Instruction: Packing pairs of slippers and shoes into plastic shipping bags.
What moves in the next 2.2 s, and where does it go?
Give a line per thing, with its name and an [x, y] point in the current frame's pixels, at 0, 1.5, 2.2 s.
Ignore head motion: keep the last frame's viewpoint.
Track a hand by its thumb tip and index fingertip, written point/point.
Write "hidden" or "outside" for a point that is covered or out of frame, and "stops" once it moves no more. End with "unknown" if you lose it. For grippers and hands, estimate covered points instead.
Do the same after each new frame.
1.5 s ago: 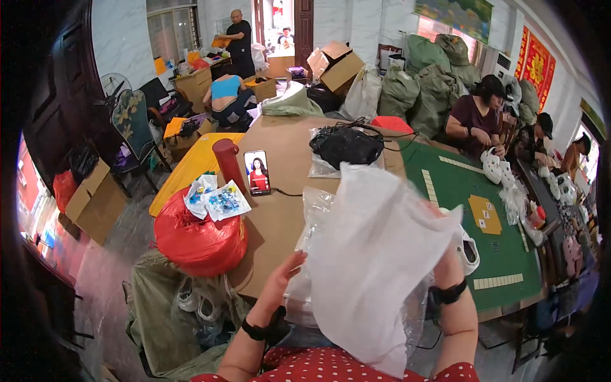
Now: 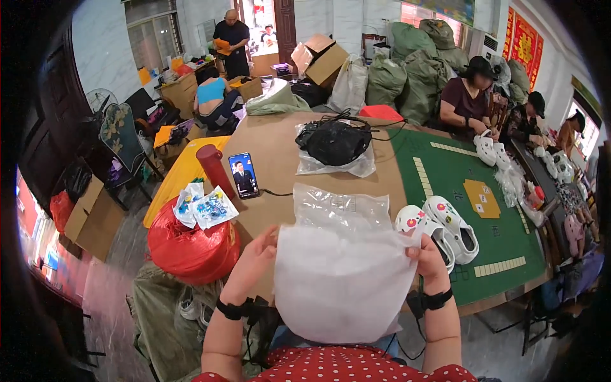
translucent plastic shoe bag: [344, 284] [266, 255] [336, 251]
left hand: [280, 249]/[281, 228] [256, 260]/[280, 246] [299, 262]/[292, 240]
right hand: [408, 251]/[399, 233] [393, 239]/[392, 216] [398, 237]/[390, 229]

